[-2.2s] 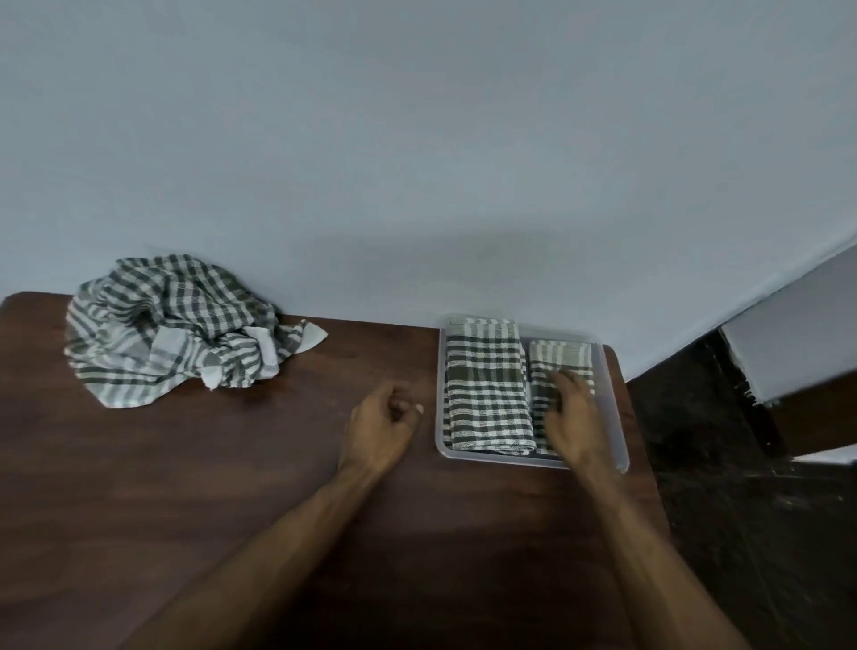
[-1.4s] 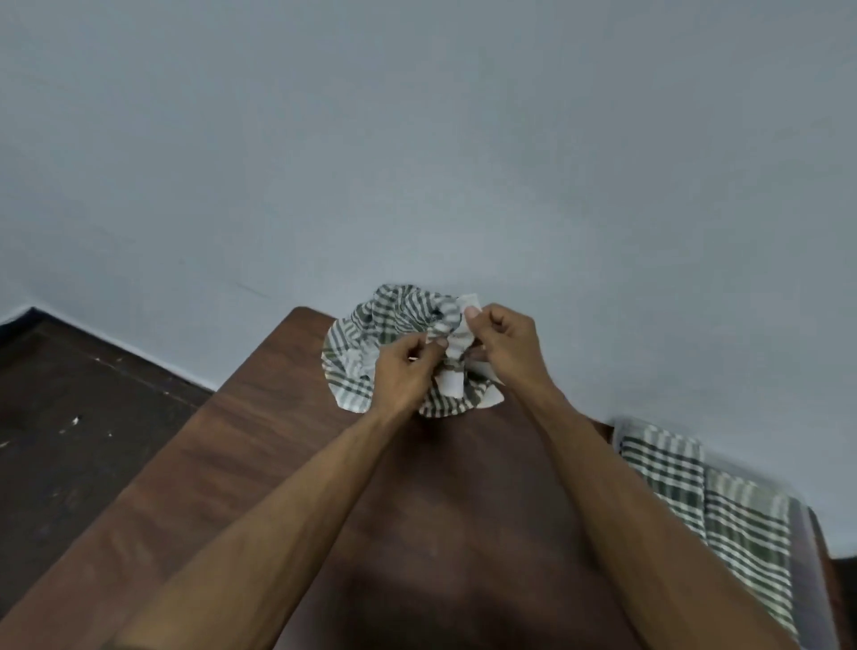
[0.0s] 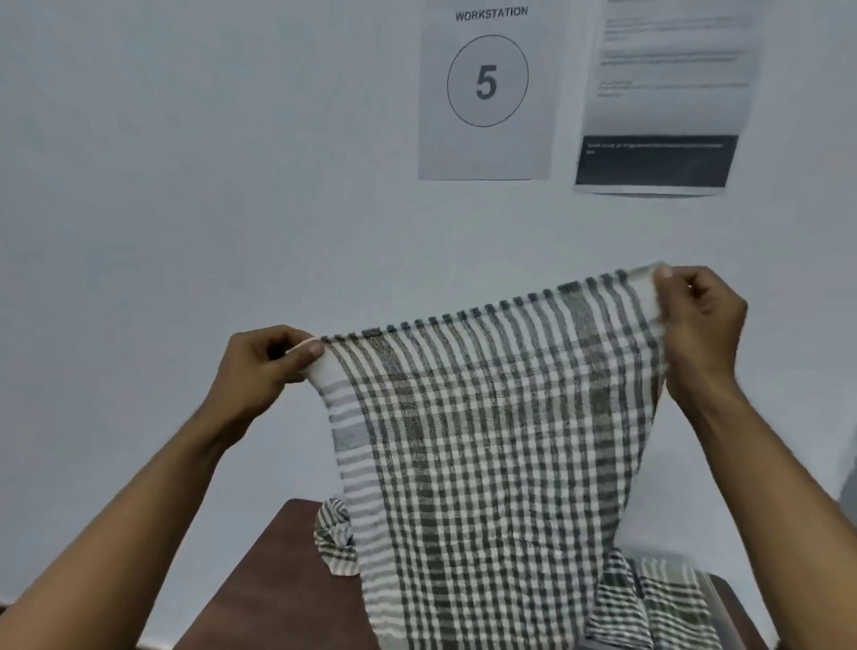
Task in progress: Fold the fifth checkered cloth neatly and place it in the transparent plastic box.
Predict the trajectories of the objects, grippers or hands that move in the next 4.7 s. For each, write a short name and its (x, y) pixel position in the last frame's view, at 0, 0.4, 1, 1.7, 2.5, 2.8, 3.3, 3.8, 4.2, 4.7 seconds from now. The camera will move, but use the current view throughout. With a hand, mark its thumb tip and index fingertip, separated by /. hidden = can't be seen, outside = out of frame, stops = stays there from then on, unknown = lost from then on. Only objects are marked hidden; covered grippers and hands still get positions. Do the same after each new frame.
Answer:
green and white checkered cloth: (495, 462) (510, 505) (509, 575) (457, 490) (481, 462) (484, 461) (473, 483) (474, 462) (494, 505) outside
left hand: (319, 343)/(321, 351) (391, 334)/(368, 349) (492, 381)/(509, 397) (469, 305)/(481, 316) (394, 271)/(407, 277) (406, 281)/(411, 280) (409, 295)/(407, 291) (415, 289)/(412, 287) (406, 452)/(407, 457) outside
right hand: (662, 264)/(657, 285) (645, 319)/(641, 330) (504, 383)/(502, 392) (494, 392)/(496, 373) (538, 286)/(555, 281) (549, 286)/(553, 289) (567, 279)/(565, 309) (545, 292)/(550, 313) (600, 453)/(604, 484) outside

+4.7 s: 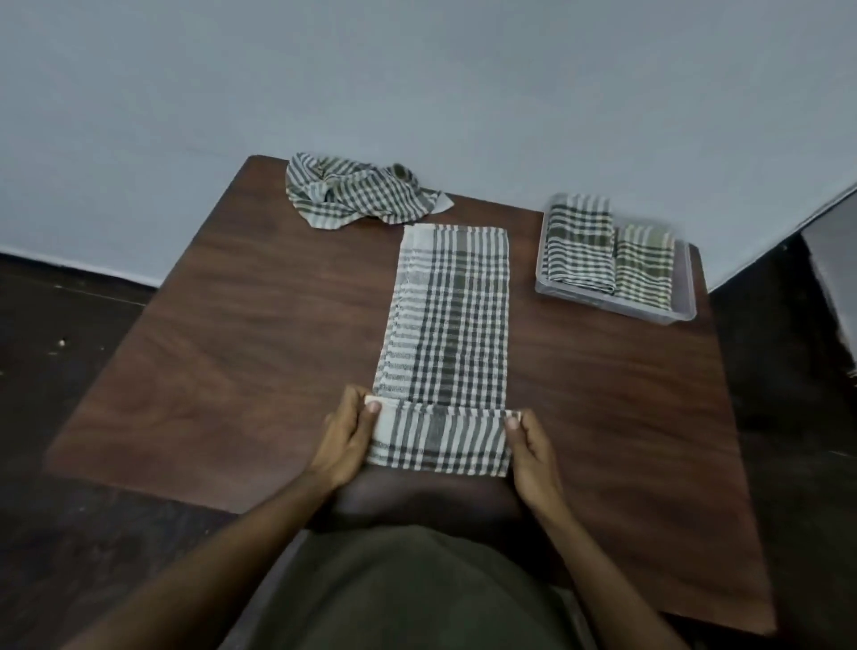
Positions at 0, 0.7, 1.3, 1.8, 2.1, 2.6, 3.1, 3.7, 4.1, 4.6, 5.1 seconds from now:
green and white checkered cloth: (447, 348) (445, 346) (446, 365) (446, 359) (447, 358) (450, 368) (449, 365) (462, 386) (456, 373) (461, 370) (513, 330)
left hand: (378, 398)/(373, 413) (384, 461)/(387, 425) (391, 392)/(396, 397) (379, 394)/(371, 366) (383, 446)/(395, 427) (403, 362)/(405, 359) (393, 395)/(388, 382) (413, 368)/(417, 362) (403, 355)/(391, 346) (417, 358)/(407, 355) (497, 275)/(506, 248)
right hand: (505, 416)/(504, 431) (483, 475)/(482, 446) (504, 403)/(502, 420) (504, 410)/(517, 383) (491, 456)/(484, 435) (510, 376)/(504, 380) (503, 410)/(505, 393) (519, 382)/(520, 385) (506, 374)/(508, 348) (469, 409)/(472, 368) (514, 323)/(506, 310)

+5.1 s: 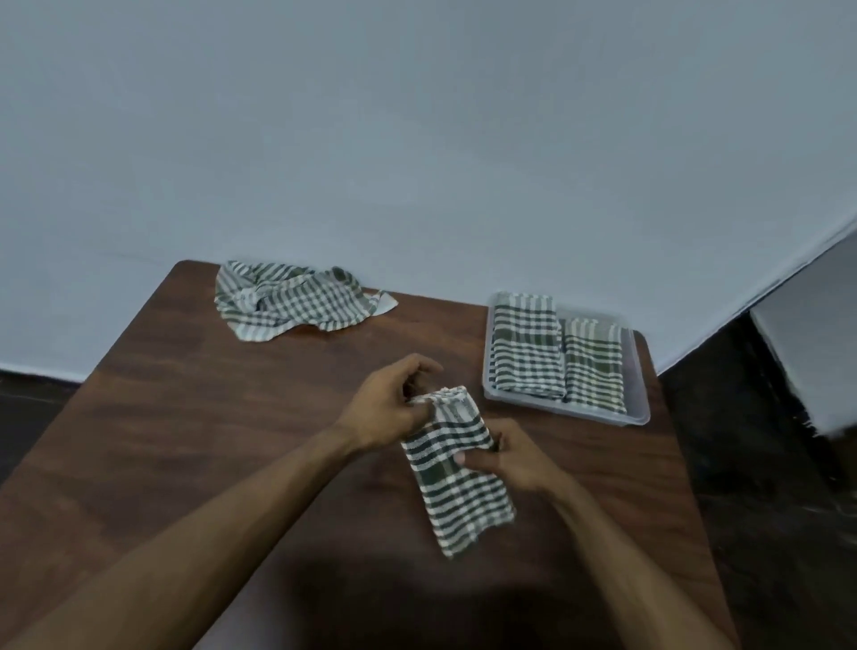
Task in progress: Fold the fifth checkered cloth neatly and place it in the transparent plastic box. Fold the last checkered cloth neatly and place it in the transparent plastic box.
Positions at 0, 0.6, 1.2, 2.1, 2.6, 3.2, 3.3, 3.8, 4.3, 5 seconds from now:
green and white checkered cloth: (455, 469) (610, 351) (598, 356) (604, 366) stops
green and white checkered cloth: (295, 299) (295, 299) (295, 299) (296, 312) (328, 338) (381, 386) (386, 378) (408, 321) (405, 316) (397, 255)
left hand: (432, 409)/(441, 377) (488, 373)/(489, 367) (489, 375)/(489, 368) (284, 327)/(287, 323) (270, 275)/(277, 274) (368, 177)/(291, 178) (355, 137)/(268, 146) outside (133, 66)/(142, 88) outside
right hand: (457, 458)/(447, 442) (613, 340)/(609, 330) (571, 370)/(580, 350) (337, 315)/(335, 316) (349, 248)/(348, 213) (419, 134)/(377, 75) (442, 74)/(468, 36) unknown

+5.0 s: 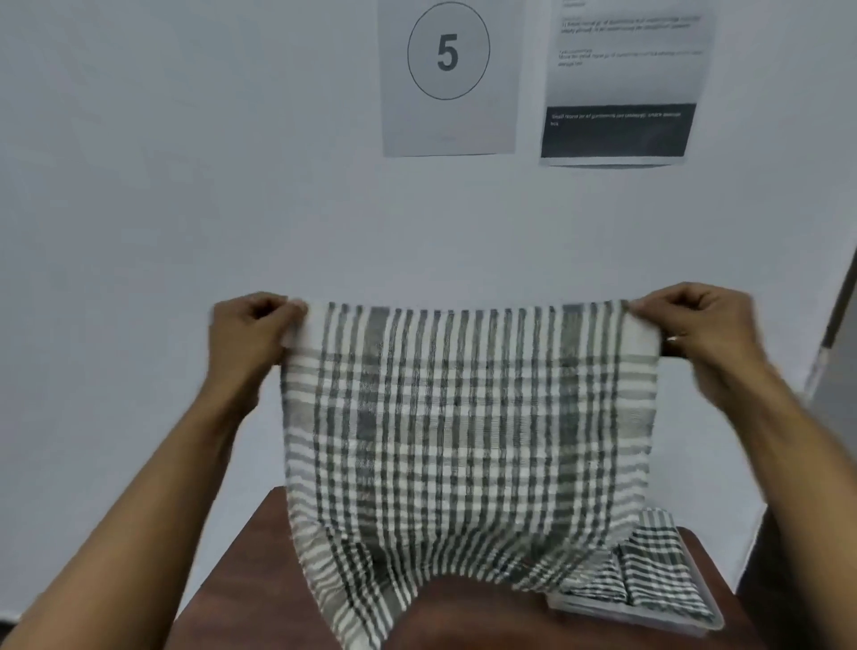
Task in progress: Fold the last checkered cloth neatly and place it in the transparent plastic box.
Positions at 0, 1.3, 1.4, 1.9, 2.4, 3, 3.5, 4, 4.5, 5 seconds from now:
green and white checkered cloth: (469, 449) (454, 561) (447, 552) (405, 522) (416, 491) (436, 479) (425, 466) (409, 589) outside outside
left hand: (306, 306)/(308, 318) (454, 394)/(462, 404) (431, 377)/(440, 386) (401, 350)/(410, 356) (337, 335)/(350, 341) (346, 318)/(360, 321) (357, 294)/(367, 301) (329, 618)/(341, 628) outside outside
right hand: (625, 308)/(637, 310) (462, 433)/(474, 434) (470, 456)/(483, 459) (420, 443)/(444, 418) (485, 373)/(502, 391) (508, 326)/(521, 336) (479, 309)/(482, 305) (508, 623)/(512, 631) outside outside

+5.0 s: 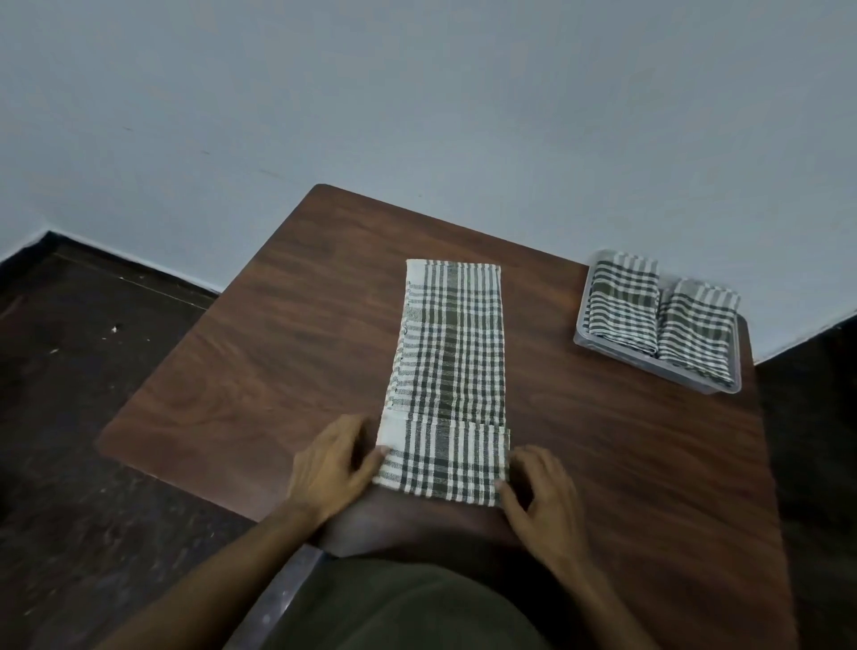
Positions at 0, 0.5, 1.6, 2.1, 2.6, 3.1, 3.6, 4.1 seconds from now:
green and white checkered cloth: (449, 382) (449, 393) (449, 380) (457, 400) (458, 397) (462, 388) (463, 419) (466, 396)
left hand: (385, 441)/(375, 419) (393, 468)/(400, 472) (397, 467)/(407, 447) (406, 409)/(411, 411) (403, 410)/(405, 360) (410, 411)/(414, 381) (412, 418)/(417, 409) (420, 390)/(413, 368)
right hand: (500, 481)/(506, 453) (505, 501)/(506, 505) (487, 477)/(482, 451) (504, 423)/(507, 441) (517, 429)/(532, 379) (501, 442)/(499, 415) (509, 437)/(514, 447) (496, 430)/(497, 394)

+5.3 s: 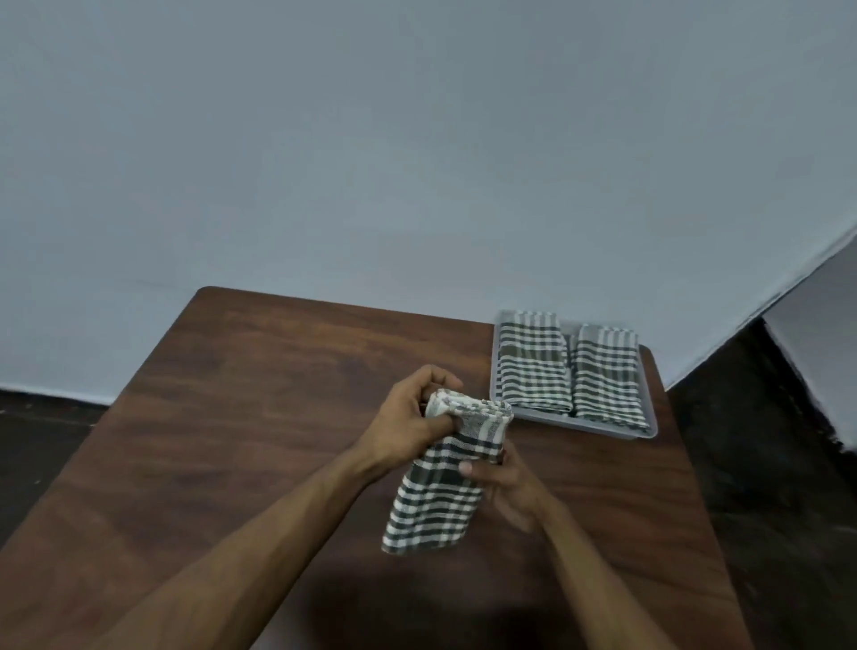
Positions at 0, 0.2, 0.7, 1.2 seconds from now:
green and white checkered cloth: (445, 472) (490, 449) (615, 364) (608, 366)
left hand: (455, 423)/(456, 393) (489, 381)/(480, 352) (504, 381)/(502, 358) (496, 381)/(497, 358)
right hand: (451, 473)/(441, 443) (497, 439)/(487, 423) (619, 348)/(616, 341) (581, 372)/(592, 343)

